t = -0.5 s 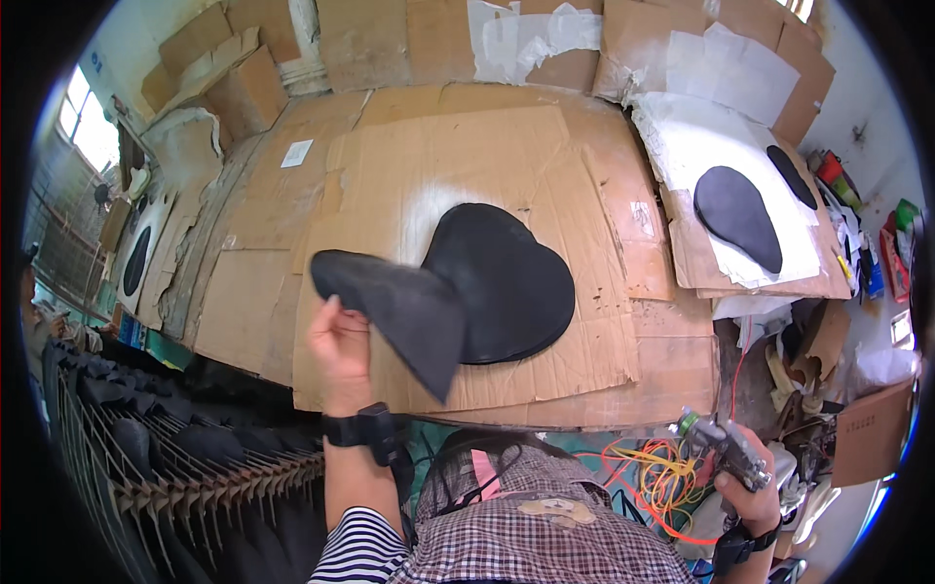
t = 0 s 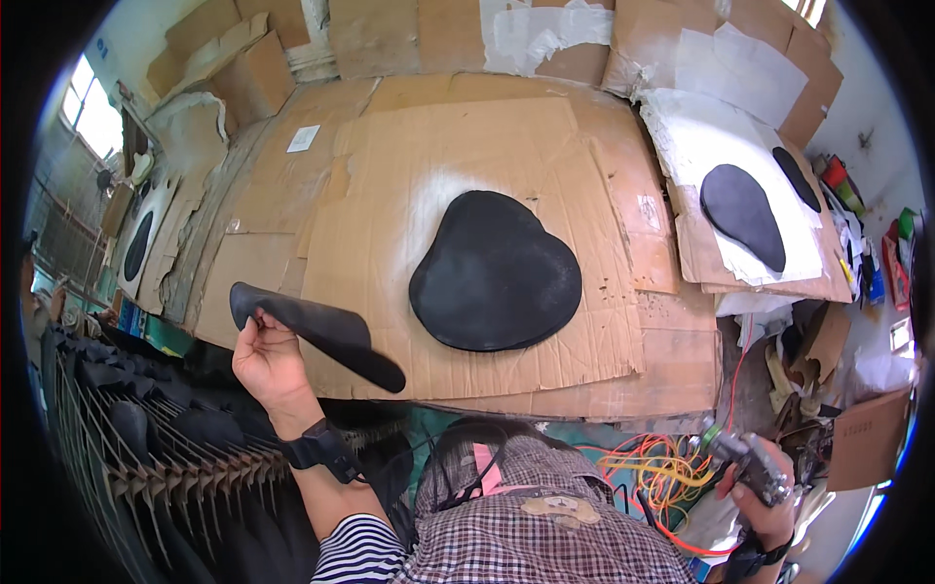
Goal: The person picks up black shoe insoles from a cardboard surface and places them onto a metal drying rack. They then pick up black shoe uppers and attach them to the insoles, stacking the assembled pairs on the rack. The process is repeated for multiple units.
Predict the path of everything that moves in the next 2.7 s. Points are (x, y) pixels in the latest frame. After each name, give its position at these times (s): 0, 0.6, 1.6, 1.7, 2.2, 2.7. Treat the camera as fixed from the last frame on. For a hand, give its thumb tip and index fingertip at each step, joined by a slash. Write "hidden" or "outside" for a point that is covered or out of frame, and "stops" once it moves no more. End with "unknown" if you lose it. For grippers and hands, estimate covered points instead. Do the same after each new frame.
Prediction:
black flexible shoe piece: (321, 327) (325, 323) (326, 327) (327, 331) (332, 311) (336, 319)
metal spray gun with green nozzle: (749, 461) (735, 409) (737, 398) (741, 387) (744, 394) (731, 458)
left hand: (248, 321)/(250, 306) (257, 333)/(253, 315) (267, 334)/(266, 316) (267, 334)/(265, 315) (268, 329)/(266, 307) (274, 322)/(274, 303)
right hand: (735, 493)/(745, 438) (720, 437)/(731, 385) (720, 438)/(731, 367) (724, 431)/(732, 361) (726, 436)/(732, 377) (718, 484)/(728, 428)

